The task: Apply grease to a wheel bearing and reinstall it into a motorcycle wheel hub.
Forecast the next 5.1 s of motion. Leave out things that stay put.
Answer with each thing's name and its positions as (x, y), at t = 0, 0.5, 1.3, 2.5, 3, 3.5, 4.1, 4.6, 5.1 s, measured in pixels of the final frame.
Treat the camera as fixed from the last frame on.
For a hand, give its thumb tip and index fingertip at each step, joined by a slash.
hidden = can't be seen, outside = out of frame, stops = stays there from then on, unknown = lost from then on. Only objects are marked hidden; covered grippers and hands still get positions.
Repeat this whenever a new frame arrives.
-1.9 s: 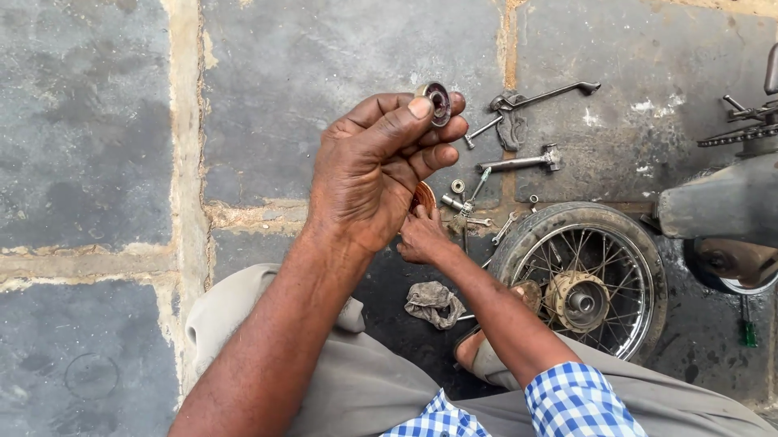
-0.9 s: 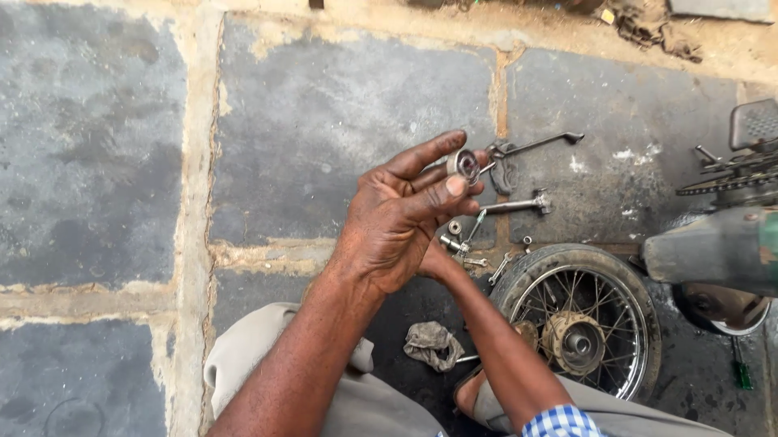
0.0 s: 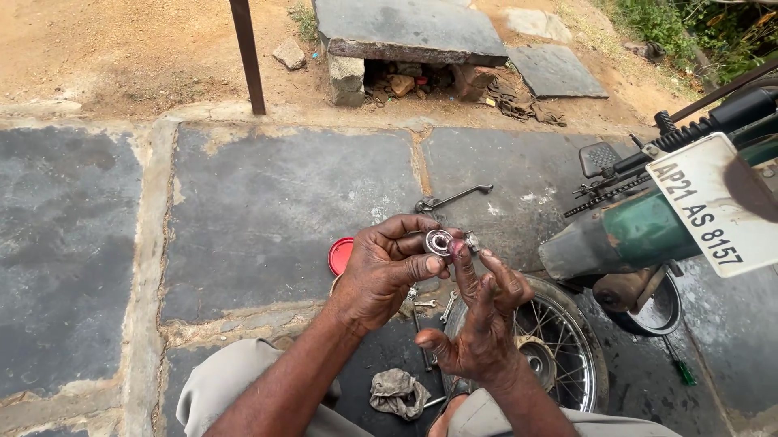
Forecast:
small round wheel bearing: (439, 243) (444, 248) (451, 251) (457, 265) (454, 265) (446, 266) (383, 212) (396, 218) (400, 237)
left hand: (437, 261)/(441, 226) (441, 269)/(445, 230) (444, 261)/(453, 232) (450, 273)/(454, 242) (452, 278)/(443, 250) (445, 283)/(419, 226) (387, 239)/(378, 197) (397, 235)/(392, 203) (398, 262)/(396, 214)
right hand: (423, 337)/(485, 273) (466, 327)/(519, 231) (482, 323)/(517, 229) (452, 327)/(501, 240) (505, 324)/(528, 225) (456, 312)/(490, 217) (345, 331)/(351, 285) (335, 335)/(335, 292) (372, 298)/(384, 259)

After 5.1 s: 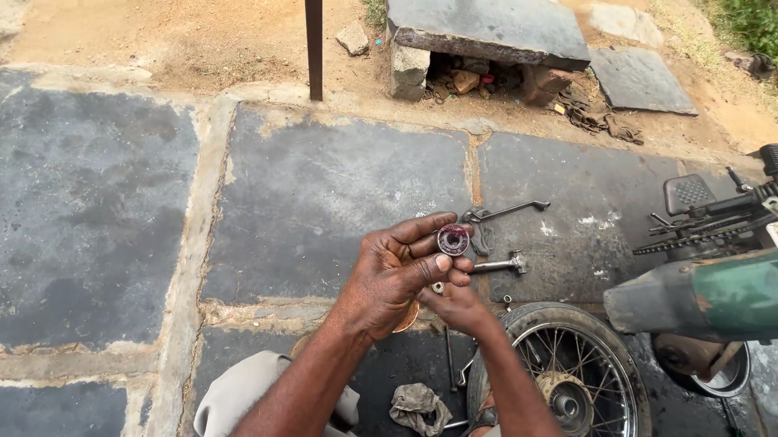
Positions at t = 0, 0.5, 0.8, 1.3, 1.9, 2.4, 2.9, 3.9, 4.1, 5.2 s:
small round wheel bearing: (453, 239) (481, 252) (482, 255) (489, 256) (486, 258) (493, 259) (499, 258) (512, 260) (512, 258) (523, 271)
left hand: (450, 265)/(451, 215) (471, 272)/(481, 234) (473, 274)/(483, 236) (480, 279)/(489, 239) (482, 283)/(483, 243) (493, 287)/(484, 247) (499, 287)/(489, 246) (507, 286)/(500, 243) (509, 283)/(500, 242) (528, 297)/(527, 254)
right hand: (407, 295)/(424, 258) (493, 352)/(566, 255) (484, 349)/(555, 263) (514, 345)/(593, 262) (518, 374)/(586, 274) (481, 362)/(555, 280) (494, 354)/(559, 272) (494, 344)/(582, 311) (492, 338)/(576, 311) (507, 336)/(606, 294)

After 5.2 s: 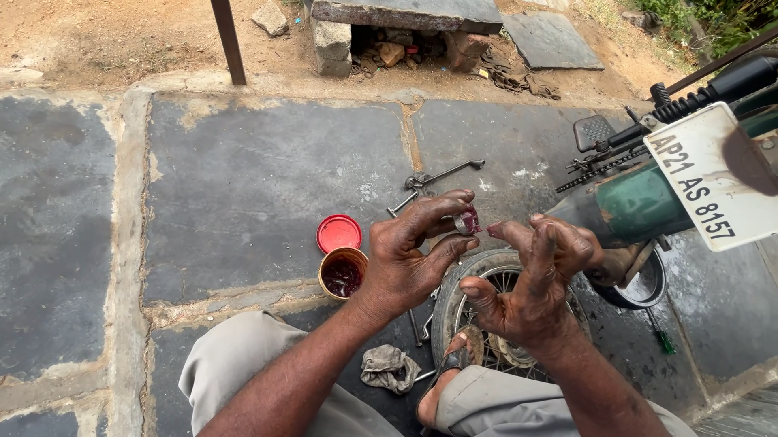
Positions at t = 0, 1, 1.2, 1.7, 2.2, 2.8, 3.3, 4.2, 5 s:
small round wheel bearing: (467, 222) (464, 224) (464, 222) (472, 223) (484, 226) (606, 307) (666, 345) (672, 388) (686, 383)
left hand: (475, 245)/(468, 205) (472, 240)/(464, 213) (473, 242)/(462, 205) (475, 247)/(470, 205) (486, 249)/(482, 207) (593, 312)/(600, 295) (657, 359)/(655, 332) (662, 396)/(666, 368) (671, 394)/(685, 365)
right hand: (461, 285)/(538, 225) (466, 301)/(531, 230) (449, 306)/(512, 242) (479, 315)/(529, 244) (489, 314)/(554, 249) (603, 327)/(646, 313) outside outside/(714, 414) outside/(743, 434)

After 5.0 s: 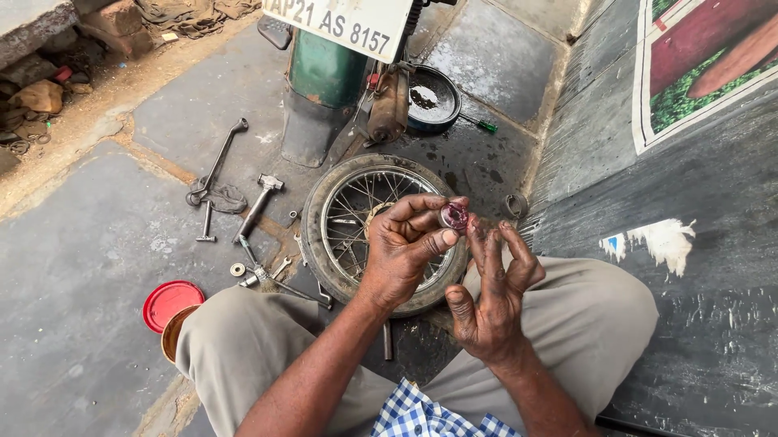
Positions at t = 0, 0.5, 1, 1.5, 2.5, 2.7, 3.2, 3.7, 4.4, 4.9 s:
small round wheel bearing: (453, 216) (387, 214) (335, 225) (330, 216) (281, 193) (280, 199) (269, 203) (325, 208) (361, 280) (374, 287)
spoked motorcycle wheel: (385, 233) (385, 233) (385, 233) (379, 240) (436, 239) (442, 240) (433, 273) (358, 298) (365, 281) (365, 281)
left hand: (451, 234)/(445, 203) (385, 227)/(379, 204) (335, 231)/(328, 213) (330, 224)/(322, 205) (278, 207)/(269, 186) (276, 212)/(268, 192) (265, 212)/(257, 192) (327, 212)/(317, 196) (360, 276)/(357, 274) (370, 285)/(370, 284)
right hand: (450, 288)/(489, 226) (446, 234)/(457, 213) (348, 343)/(358, 296) (372, 348)/(345, 303) (480, 192)/(457, 166) (468, 204)/(484, 139) (499, 208)/(523, 202) (444, 274)/(457, 283) (373, 283)/(379, 258) (378, 287)/(380, 283)

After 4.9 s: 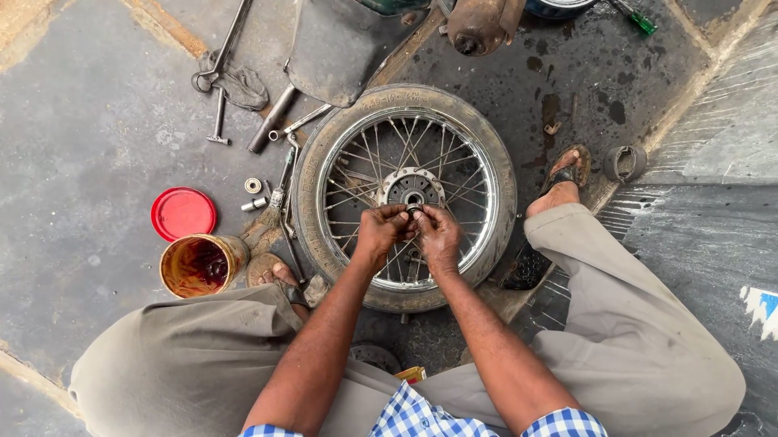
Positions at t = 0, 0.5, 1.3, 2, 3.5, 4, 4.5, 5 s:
small round wheel bearing: (412, 212) (419, 208) (426, 199) (431, 191) (472, 144) stops
spoked motorcycle wheel: (406, 198) (406, 198) (406, 198) (406, 198) (411, 187) (405, 188) (416, 192) (439, 205)
left hand: (407, 213)/(408, 207) (404, 209)/(402, 206) (403, 210)/(402, 209) (409, 209)/(407, 197) (277, 190)/(248, 193) (260, 178)/(261, 187) (250, 188)/(265, 183) (332, 194)/(305, 194)
right hand: (417, 214)/(421, 208) (416, 211)/(415, 207) (415, 208)/(416, 210) (417, 200)/(422, 204) (452, 222)/(466, 219) (413, 228)/(441, 219) (455, 189)/(481, 170) (469, 211)/(501, 195)

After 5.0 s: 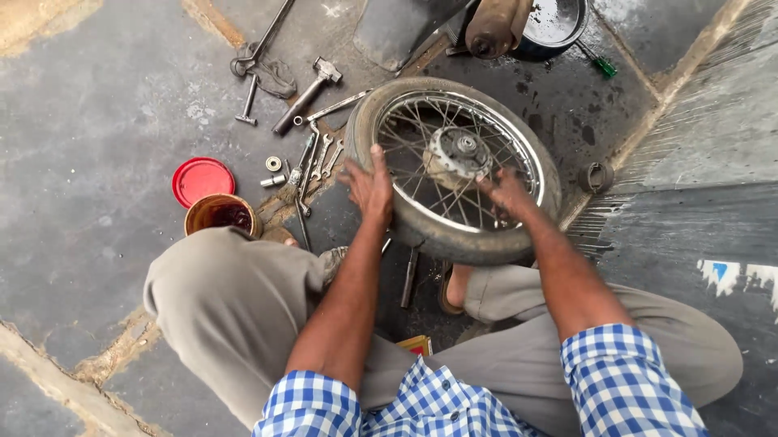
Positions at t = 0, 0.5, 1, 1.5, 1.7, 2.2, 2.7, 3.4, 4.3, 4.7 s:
spoked motorcycle wheel: (456, 166) (472, 151) (476, 130) stops
metal hammer: (305, 98) (305, 98) (305, 98) (305, 98) (305, 98) (305, 98) (305, 98) (305, 98) (360, 98) (387, 97)
thin metal rod: hidden hidden hidden hidden hidden (414, 216) (401, 223) (409, 140) (456, 120) (472, 111)
left hand: (375, 144)/(341, 155) (387, 154)/(354, 173) (386, 124)/(361, 149) (392, 146)/(364, 162) (393, 144)/(363, 159) (348, 202)/(342, 202) (340, 202)/(341, 207) (325, 128)/(316, 135) (315, 96)/(297, 89) (381, 126)/(382, 126)
right hand: (477, 179)/(499, 175) (481, 201)/(489, 193) (440, 257)/(435, 244) (436, 229)/(438, 217) (431, 227)/(433, 221) (398, 241)/(395, 232) (402, 231)/(406, 217) (429, 146)/(425, 146) (459, 150)/(455, 152) (481, 130)/(481, 128)

